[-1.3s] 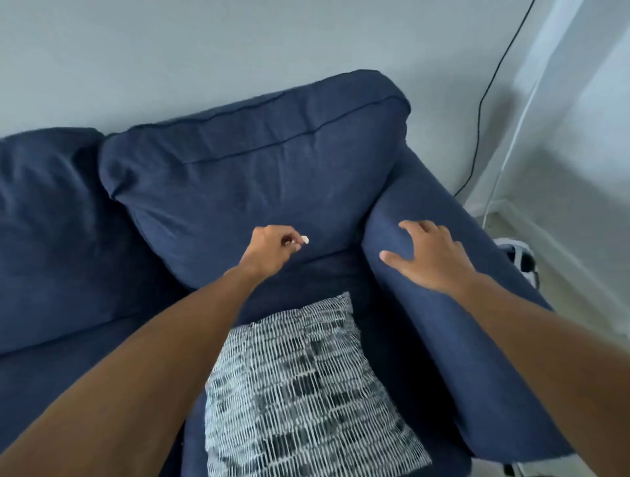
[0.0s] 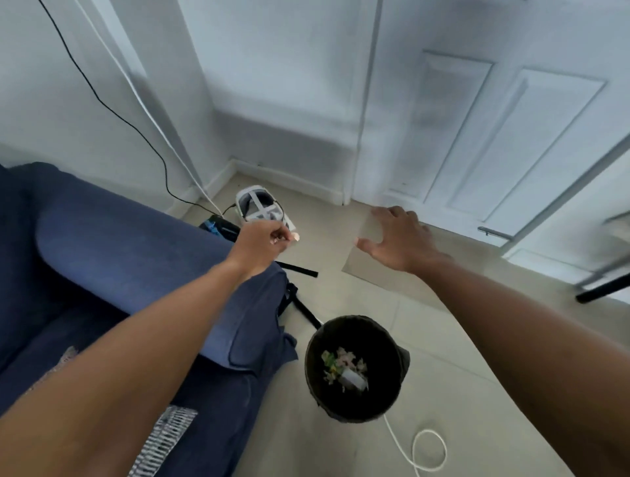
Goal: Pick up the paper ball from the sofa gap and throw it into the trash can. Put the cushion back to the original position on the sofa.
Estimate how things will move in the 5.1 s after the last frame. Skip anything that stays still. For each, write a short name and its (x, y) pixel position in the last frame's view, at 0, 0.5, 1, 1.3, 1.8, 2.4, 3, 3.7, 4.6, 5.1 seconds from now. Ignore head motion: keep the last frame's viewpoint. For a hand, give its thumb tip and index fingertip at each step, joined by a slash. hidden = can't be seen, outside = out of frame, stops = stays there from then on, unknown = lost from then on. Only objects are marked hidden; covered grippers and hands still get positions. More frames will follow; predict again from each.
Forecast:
small white paper ball: (295, 236) (367, 272) hidden hidden hidden hidden hidden hidden hidden hidden
black and white patterned cushion: (157, 438) (157, 438) (157, 438) (157, 438) (157, 438) (157, 438) (157, 438) (157, 438) (152, 427) (155, 424)
left hand: (286, 243)/(287, 241) (358, 276)/(359, 274) (368, 314)/(368, 292) (357, 304)/(352, 275) (326, 279)/(320, 248) (208, 264)/(198, 236) (13, 325)/outside outside outside outside
right hand: (355, 237)/(374, 206) (419, 260)/(438, 233) (419, 264)/(439, 238) (406, 263)/(426, 235) (379, 248)/(399, 220) (258, 231)/(280, 198) (71, 267)/(95, 225) outside (23, 454)/(54, 394) (35, 453)/(83, 383)

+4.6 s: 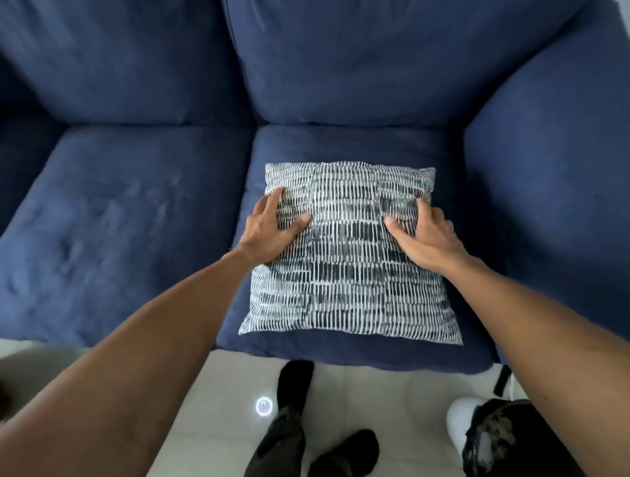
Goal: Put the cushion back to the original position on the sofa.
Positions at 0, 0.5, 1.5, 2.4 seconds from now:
black and white patterned cushion: (348, 251) (347, 252) (379, 97) (369, 73)
left hand: (311, 214)/(284, 188) (305, 218)/(267, 196) (319, 43)/outside (328, 65)/(275, 11)
right hand: (388, 219)/(419, 198) (386, 225)/(431, 211) (451, 61)/(519, 27) (415, 66)/(466, 36)

